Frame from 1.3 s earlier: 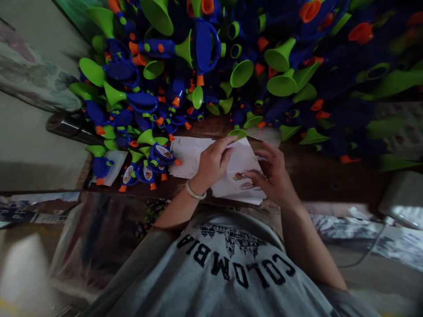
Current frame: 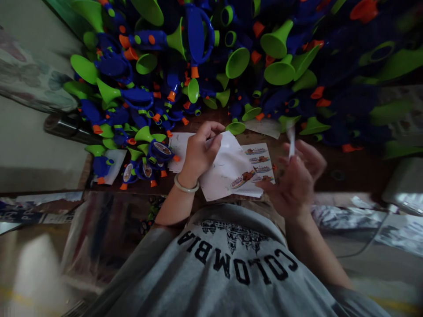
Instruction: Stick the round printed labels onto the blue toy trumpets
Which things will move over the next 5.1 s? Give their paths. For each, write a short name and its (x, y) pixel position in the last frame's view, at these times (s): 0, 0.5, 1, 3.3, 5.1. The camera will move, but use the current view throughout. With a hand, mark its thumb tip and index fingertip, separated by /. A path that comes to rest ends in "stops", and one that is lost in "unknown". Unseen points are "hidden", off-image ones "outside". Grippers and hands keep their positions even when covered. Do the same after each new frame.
nearly empty white label sheet: (226, 167) (228, 165) (228, 164) (189, 150) (189, 150)
blue toy trumpet with green bell: hidden hidden hidden (212, 144) (219, 159)
round printed label: (291, 141) (284, 132) (275, 142) (378, 111) (313, 95)
round printed label: (243, 179) (245, 179) hidden hidden (231, 163)
left hand: (221, 136)/(222, 130) (221, 133)/(219, 126) (221, 143)/(226, 138) (222, 154)/(224, 138) (225, 173)/(219, 151)
right hand: (258, 179)/(286, 161) (251, 179)/(284, 152) (252, 176)/(262, 149) (247, 164)/(269, 138) (234, 158)/(294, 120)

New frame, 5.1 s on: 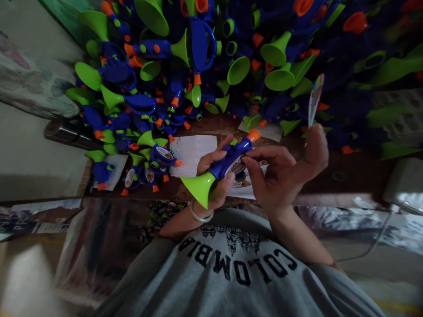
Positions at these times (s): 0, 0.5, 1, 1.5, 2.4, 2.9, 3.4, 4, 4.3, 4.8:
sheet of printed labels: (242, 183) (242, 183) (242, 183) (242, 183) (242, 183) (242, 183) (242, 183) (242, 183) (251, 173) (266, 181)
blue toy trumpet with green bell: (228, 163) (229, 151) (218, 156) (228, 159) (230, 157) (139, 150) (138, 152) (140, 155) stops
round printed label: (315, 100) (278, 104) (238, 156) (235, 168) (232, 169) hidden hidden hidden hidden hidden
round printed label: (235, 166) (233, 157) hidden hidden hidden hidden hidden hidden hidden hidden
left hand: (232, 176)/(225, 155) (223, 162)/(222, 140) (238, 174)/(225, 142) (239, 183)/(233, 143) (236, 176)/(232, 148) (159, 157)/(145, 143) (167, 168)/(142, 147) (216, 171)/(218, 159) (223, 169)/(223, 158) (220, 159)/(229, 157)
right hand: (241, 161)/(301, 124) (250, 149)/(295, 105) (233, 187)/(244, 162) (243, 161)/(248, 158) (239, 163)/(241, 155) unknown

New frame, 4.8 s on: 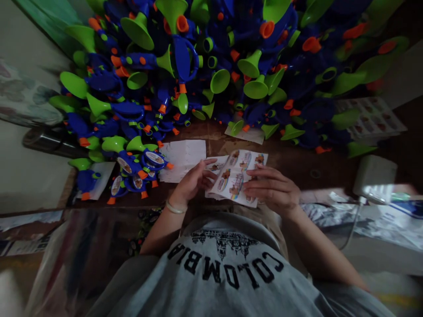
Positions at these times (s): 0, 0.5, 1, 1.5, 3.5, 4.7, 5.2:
sheet of printed labels: (238, 177) (228, 164) (229, 171) (225, 178) (238, 187) stops
blue toy trumpet with green bell: hidden hidden hidden hidden (222, 159) (230, 164) (229, 164)
round printed label: hidden hidden hidden hidden (421, 92) (288, 130) (287, 130)
left hand: (206, 161)/(216, 160) (216, 178)/(214, 159) (220, 174)/(216, 175) (213, 166)/(215, 181) (238, 162)/(232, 150) (237, 179)/(226, 159) unknown
right hand: (255, 192)/(243, 193) (240, 178)/(242, 157) (242, 170)/(243, 158) (221, 198)/(215, 203) (294, 163)/(392, 136) (242, 161)/(301, 131) (243, 164)/(297, 136)

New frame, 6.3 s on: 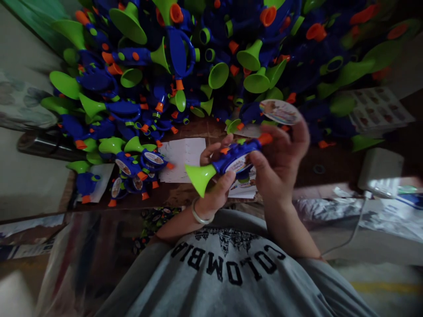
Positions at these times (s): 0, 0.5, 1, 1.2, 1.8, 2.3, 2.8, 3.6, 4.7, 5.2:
blue toy trumpet with green bell: (231, 159) (233, 160) (236, 159) (236, 159) (234, 159) (231, 159) (161, 151) (143, 156) hidden hidden
bunch of blue toy trumpets: (135, 168) (135, 168) (135, 168) (135, 168) (135, 168) (135, 168) (135, 168) (135, 168) (125, 178) (63, 262)
round printed label: (280, 112) (253, 149) (247, 166) (245, 167) (241, 166) (235, 170) hidden hidden hidden hidden
left hand: (233, 173)/(224, 153) (241, 179)/(229, 148) (238, 188)/(228, 153) (239, 188)/(227, 154) (234, 177)/(226, 154) (233, 182)/(223, 160) (175, 170)/(162, 153) (165, 165)/(159, 154) (110, 181)/(125, 177) unknown
right hand: (250, 155)/(299, 114) (230, 202)/(254, 167) (249, 164)/(261, 157) (248, 165)/(260, 158) (246, 163)/(254, 158) (240, 161)/(245, 160) (237, 149)/(252, 125) (244, 150)/(244, 137) (141, 173)/(141, 157) (110, 256)/(101, 219)

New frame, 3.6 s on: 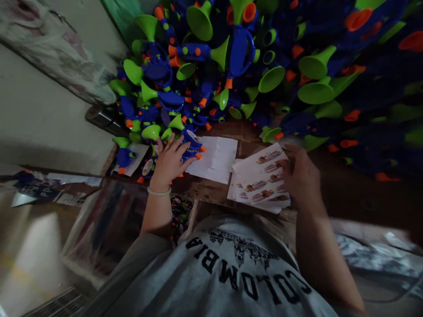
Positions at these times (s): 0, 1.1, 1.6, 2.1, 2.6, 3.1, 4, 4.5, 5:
sheet of printed labels: (261, 172) (261, 172) (261, 172) (261, 172) (262, 181) (265, 175) (272, 155) (275, 162) (273, 171)
bunch of blue toy trumpets: (171, 151) (155, 163) (97, 221) hidden hidden hidden hidden hidden hidden
left hand: (197, 158)/(192, 146) (145, 160)/(156, 160) unknown
right hand: (280, 161)/(281, 148) (172, 160)/(173, 146) (135, 226)/(132, 191) (198, 203)/(194, 179) (279, 181)/(293, 166) (291, 172)/(312, 155) (281, 186)/(295, 166) (269, 192)/(267, 187) (379, 174)/outside

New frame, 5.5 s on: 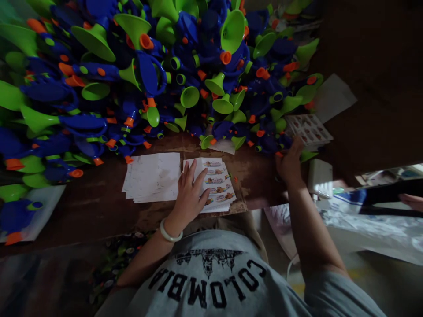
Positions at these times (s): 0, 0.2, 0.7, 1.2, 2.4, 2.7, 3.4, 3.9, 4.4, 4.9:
blue toy trumpet with green bell: hidden hidden (210, 176) (200, 179) (195, 180) (194, 179) (195, 179) (196, 178) (197, 177) (193, 178)
round printed label: hidden hidden (309, 129) (261, 147) (252, 134) (256, 133) (220, 176) (202, 186) (199, 186) (195, 184)
round printed label: hidden hidden (249, 134) (213, 180) (202, 182) (201, 182) hidden hidden hidden hidden
left hand: (208, 187)/(207, 170) (212, 191)/(214, 175) (202, 177)/(205, 159) (209, 201)/(194, 169) (201, 193)/(189, 176) (199, 192)/(188, 177) (208, 201)/(193, 170) (196, 201)/(188, 179) (194, 195)/(189, 182) (192, 197)/(190, 186)

